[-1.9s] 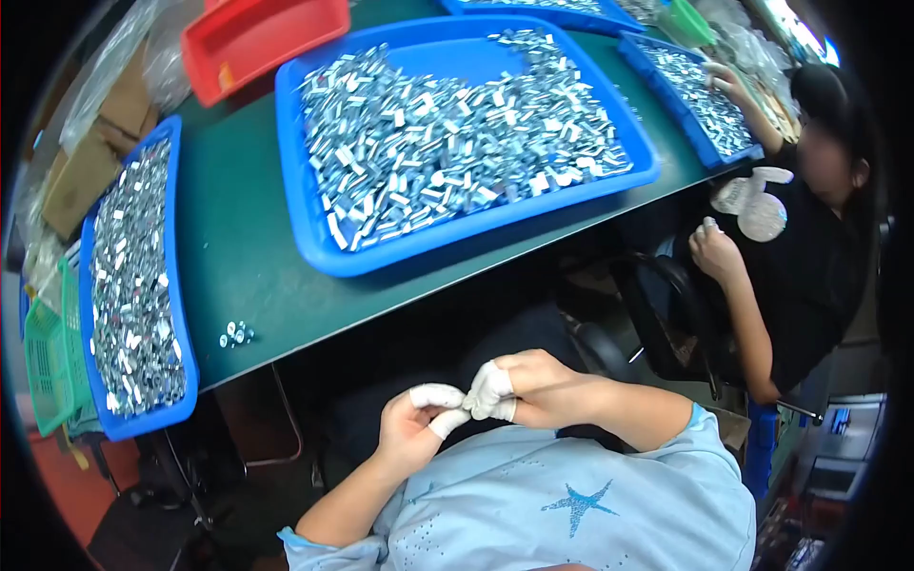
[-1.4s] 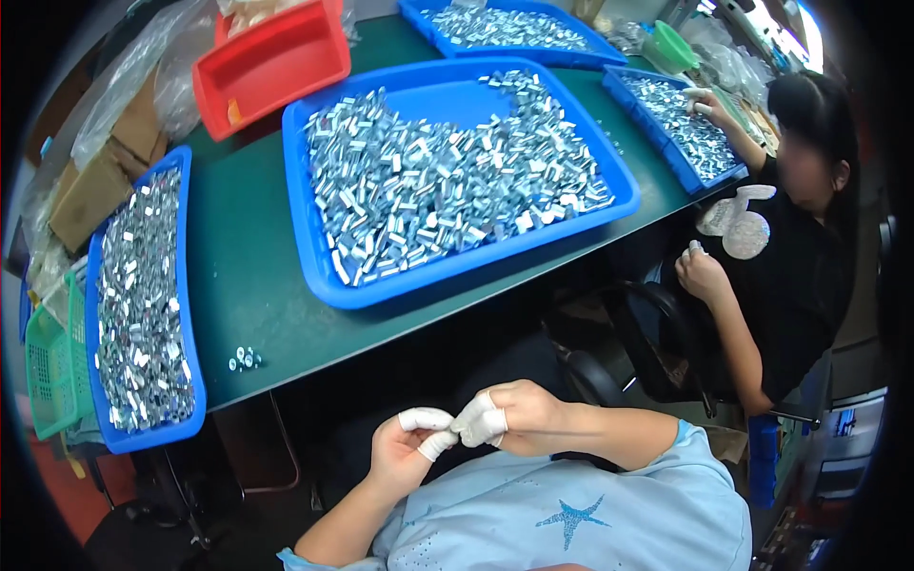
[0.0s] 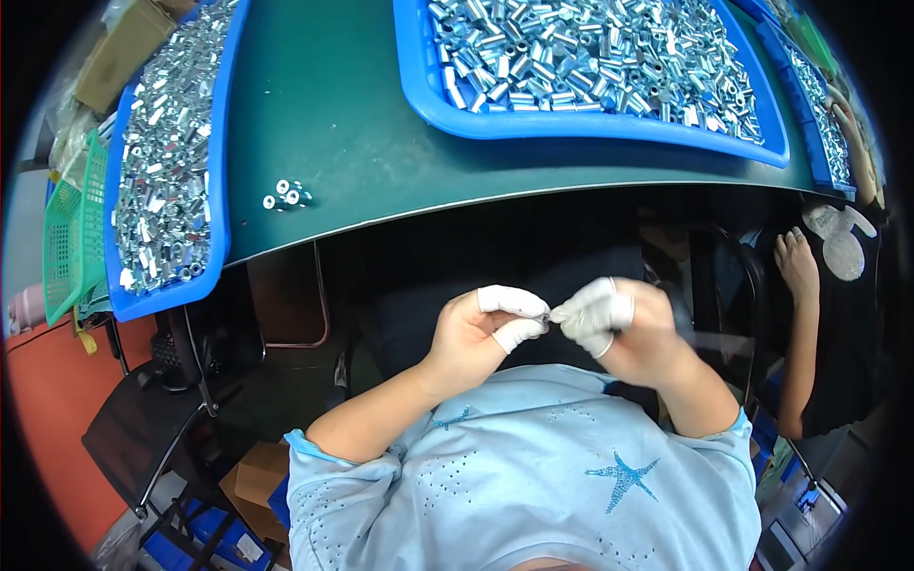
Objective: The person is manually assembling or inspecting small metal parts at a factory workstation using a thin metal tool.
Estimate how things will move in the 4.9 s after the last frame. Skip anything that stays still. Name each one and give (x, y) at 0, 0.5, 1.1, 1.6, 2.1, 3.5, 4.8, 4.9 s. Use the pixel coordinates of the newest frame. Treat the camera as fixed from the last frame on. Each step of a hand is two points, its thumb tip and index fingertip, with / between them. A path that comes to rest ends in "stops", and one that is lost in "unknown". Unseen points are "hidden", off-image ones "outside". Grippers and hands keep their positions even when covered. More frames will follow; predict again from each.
thin metal rod: (657, 335) (671, 308) (677, 328) (709, 304) (630, 281) (612, 289) hidden hidden
small silver metal sleeve: (297, 197) (297, 197) (297, 197) (297, 197) (297, 197) (316, 203) hidden hidden
left hand: (535, 338)/(538, 320) (534, 333)/(540, 316) (539, 321)/(543, 298) (382, 161)/(359, 139) (359, 84)/(343, 82) (329, 216)/(307, 210) (504, 309)/(495, 295) (503, 314)/(495, 300)
right hand: (566, 335)/(572, 335) (583, 329)/(590, 339) (591, 331)/(600, 335) (649, 294)/(664, 300) (578, 289)/(587, 288) (560, 300)/(564, 295) (523, 321)/(530, 313) (517, 323)/(525, 313)

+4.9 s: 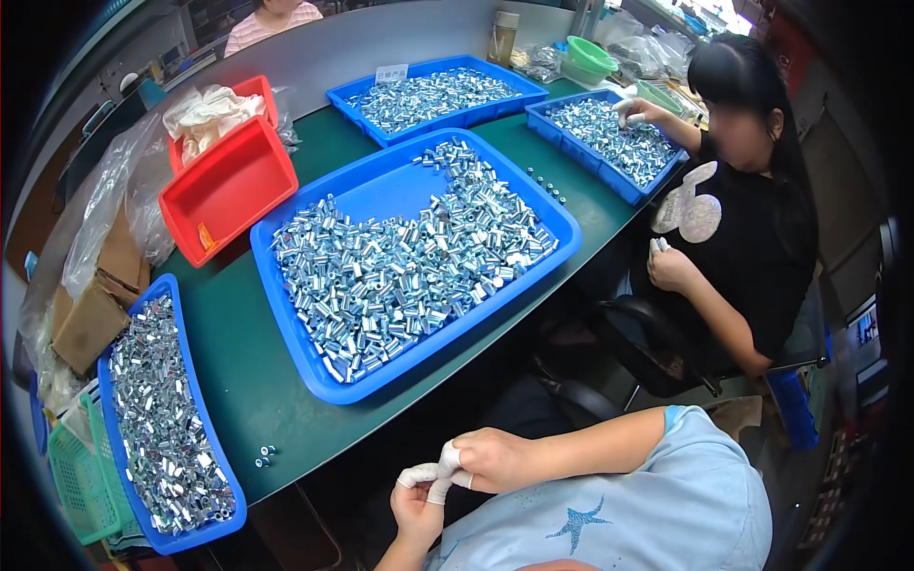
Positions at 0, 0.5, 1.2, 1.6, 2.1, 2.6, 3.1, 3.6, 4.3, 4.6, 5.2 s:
thin metal rod: hidden hidden hidden (482, 432) (484, 452) (496, 463) (478, 469) (477, 459) (476, 444) (479, 454) (477, 455)
left hand: (447, 479)/(435, 473) (451, 480)/(438, 473) (460, 480)/(448, 475) (466, 478)/(455, 474) (456, 478)/(447, 474) (449, 475)/(438, 469) (436, 474)/(426, 469) (444, 472)/(434, 470) (448, 486)/(439, 479) (448, 484)/(441, 477) (455, 476)/(449, 473)
right hand: (449, 481)/(449, 473) (456, 477)/(456, 469) (471, 480)/(466, 477) (470, 474)/(461, 473) (468, 478)/(460, 479) (464, 478)/(459, 477) (450, 478)/(440, 480) (454, 473)/(449, 474) (463, 476)/(450, 479) stops

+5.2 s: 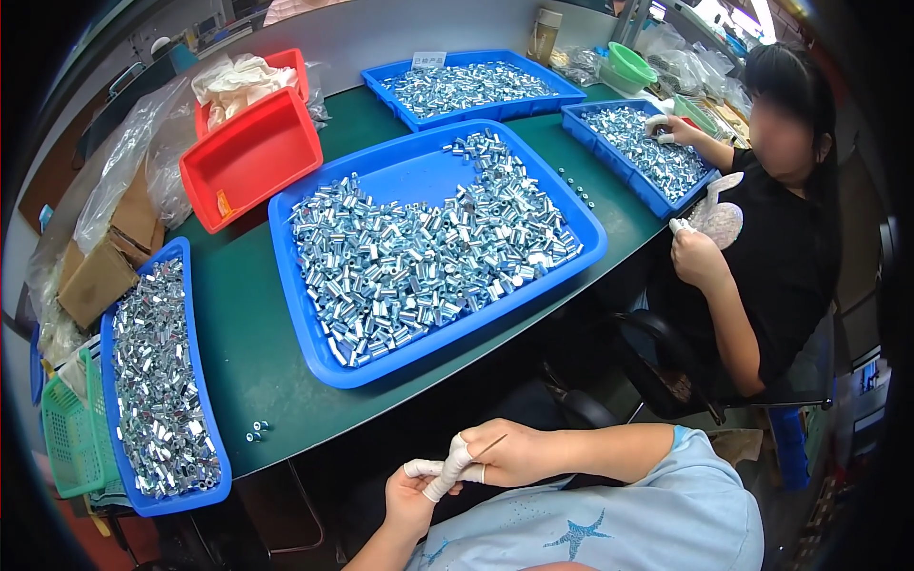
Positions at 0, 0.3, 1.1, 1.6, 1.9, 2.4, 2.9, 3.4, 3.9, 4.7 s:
thin metal rod: (474, 457) (474, 464) (532, 461) (527, 466) (531, 446) (510, 454) (525, 484) (541, 515) (542, 408) (523, 417)
small silver metal sleeve: hidden hidden (446, 468) (458, 467) (465, 474) hidden hidden hidden (334, 430) (403, 456)
left hand: (449, 475)/(443, 471) (459, 486)/(453, 475) (449, 475)/(441, 459) (455, 475)/(448, 461) (463, 479)/(457, 467) (462, 484)/(455, 472) (471, 483)/(461, 473) (469, 468)/(463, 457) (336, 436)/(319, 430) (391, 452)/(399, 448)
right hand: (460, 478)/(450, 477) (466, 483)/(454, 482) (482, 469)/(483, 461) (466, 472)/(467, 466) (471, 470)/(469, 465) (480, 478)/(475, 474) (491, 477)/(492, 473) (498, 489)/(490, 494) (502, 435)/(506, 422) (484, 451)/(483, 441)

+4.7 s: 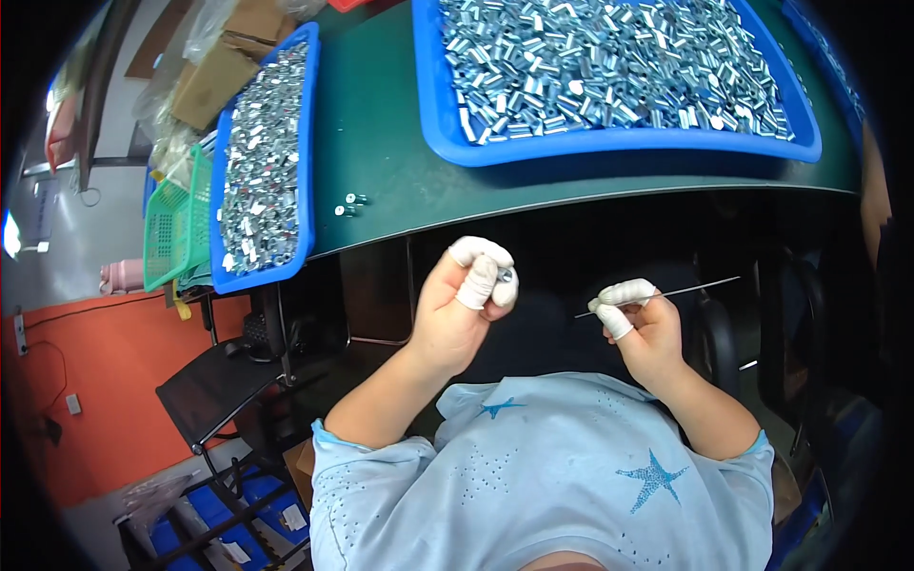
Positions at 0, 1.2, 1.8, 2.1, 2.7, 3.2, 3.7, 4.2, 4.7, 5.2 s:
thin metal rod: (658, 295) (664, 292) (639, 278) (648, 288) (651, 305) (630, 342) (629, 342) (628, 342) (654, 341) (646, 360)
small silver metal sleeve: (504, 274) (590, 288) hidden hidden hidden hidden hidden hidden hidden hidden
small silver metal sleeve: (344, 210) (344, 210) (344, 210) (344, 210) (451, 281) (511, 305) (558, 324) (572, 332) (566, 329) (563, 334)
left hand: (492, 264)/(504, 263) (576, 271)/(595, 286) outside (308, 186)/(297, 165) (453, 292)/(437, 268) unknown
right hand: (600, 312)/(605, 300) (600, 302)/(601, 295) (593, 296)/(596, 289) (594, 310)/(598, 302) (596, 314)/(600, 307) (566, 326)/(574, 312) (556, 324)/(560, 316) (566, 327)/(575, 324) (592, 326)/(597, 320) (581, 343)/(586, 332)

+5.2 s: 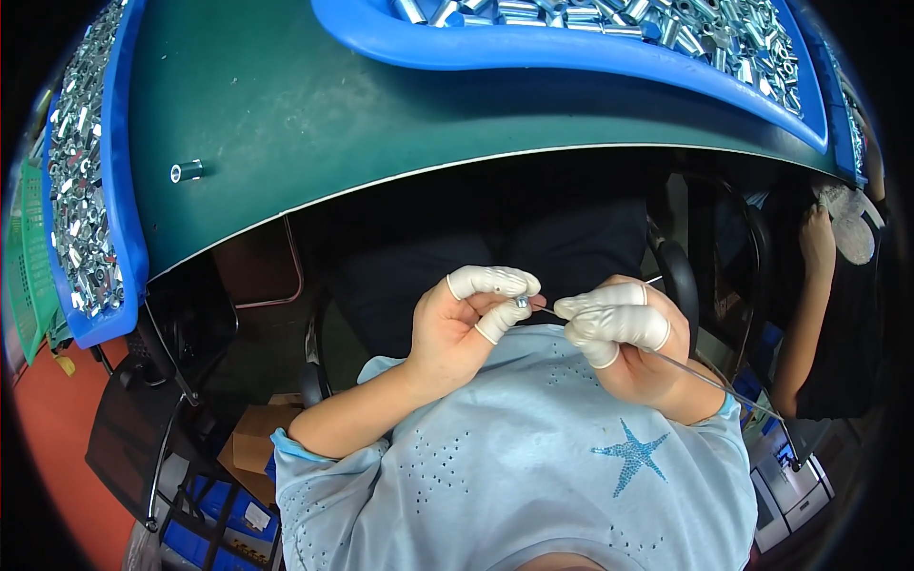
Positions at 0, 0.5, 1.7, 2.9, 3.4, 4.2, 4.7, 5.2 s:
thin metal rod: (663, 357) (648, 298) (667, 373) hidden (638, 298) hidden hidden hidden
left hand: (520, 312)/(517, 286) (525, 316)/(525, 300) (519, 318)/(522, 297) (503, 310)/(502, 289) (516, 312)/(517, 295) (524, 281)/(521, 264) (533, 279)/(529, 264) (534, 279)/(538, 261)
right hand: (567, 330)/(582, 324) (543, 311)/(555, 310) (580, 337)/(598, 334) (550, 341)/(550, 347) (568, 331)/(563, 326) (570, 305)/(560, 302) (581, 305)/(576, 304) (583, 307)/(576, 305)

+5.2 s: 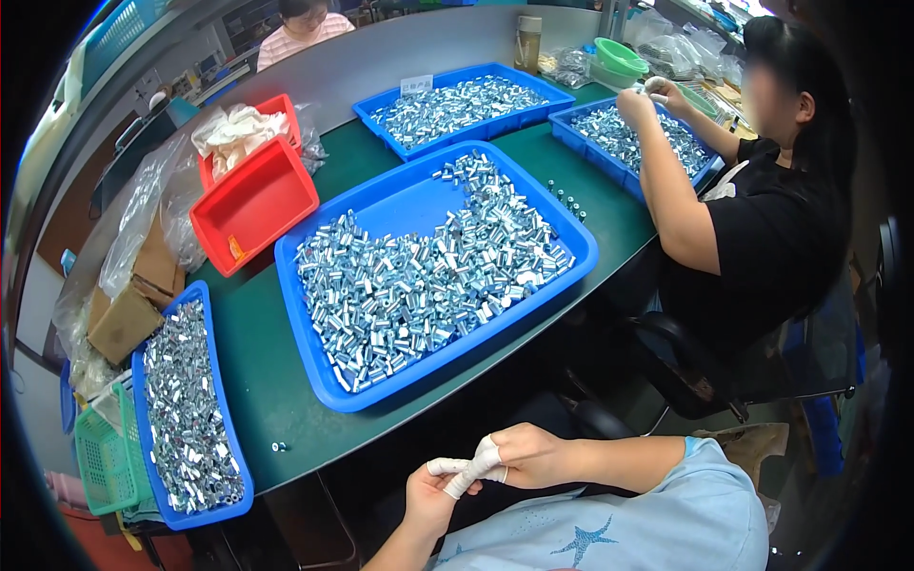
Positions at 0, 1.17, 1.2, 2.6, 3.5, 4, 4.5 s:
thin metal rod: hidden (548, 446) (548, 445) (545, 423) (521, 435) (513, 436) (524, 437)
small silver metal sleeve: hidden (464, 458) (463, 457) (464, 470) (317, 388) hidden hidden
left hand: (468, 473)/(467, 463) (461, 462)/(458, 453) (460, 461)/(457, 452) (454, 475)/(448, 464) (311, 384)/(312, 385) (308, 177)/(305, 163) (295, 453)/(280, 445)
right hand: (481, 473)/(470, 471) (496, 461)/(490, 454) (494, 461)/(488, 454) (493, 455)/(482, 449) (492, 463)/(487, 460) (487, 463)/(481, 459) (496, 468)/(493, 463)

